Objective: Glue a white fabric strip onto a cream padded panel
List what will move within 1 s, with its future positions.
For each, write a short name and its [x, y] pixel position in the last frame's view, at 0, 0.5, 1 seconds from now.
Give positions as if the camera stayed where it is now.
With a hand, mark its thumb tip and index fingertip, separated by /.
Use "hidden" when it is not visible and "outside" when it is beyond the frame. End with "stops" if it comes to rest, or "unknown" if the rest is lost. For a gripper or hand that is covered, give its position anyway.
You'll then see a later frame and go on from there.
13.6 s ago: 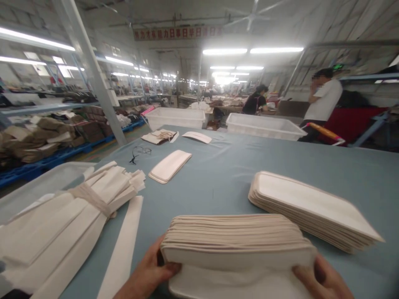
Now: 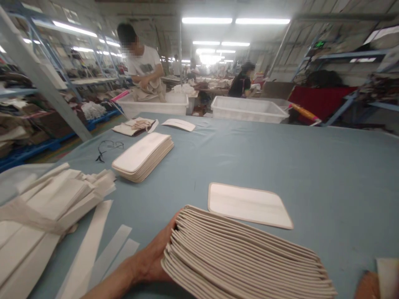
stack of cream padded panels: [246, 257] [241, 223] [130, 129]
left hand: [192, 278]/[189, 207] [174, 251]/[176, 205] [105, 151]/[107, 150]

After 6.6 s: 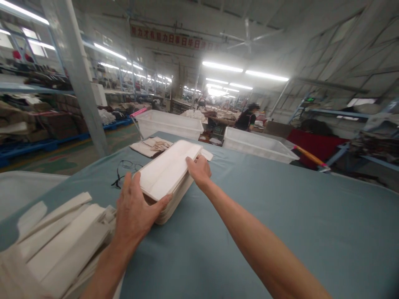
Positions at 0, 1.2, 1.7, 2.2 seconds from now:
left hand: [166, 191]/[138, 172] outside unknown
right hand: [188, 158]/[191, 160] outside/[174, 283] outside outside

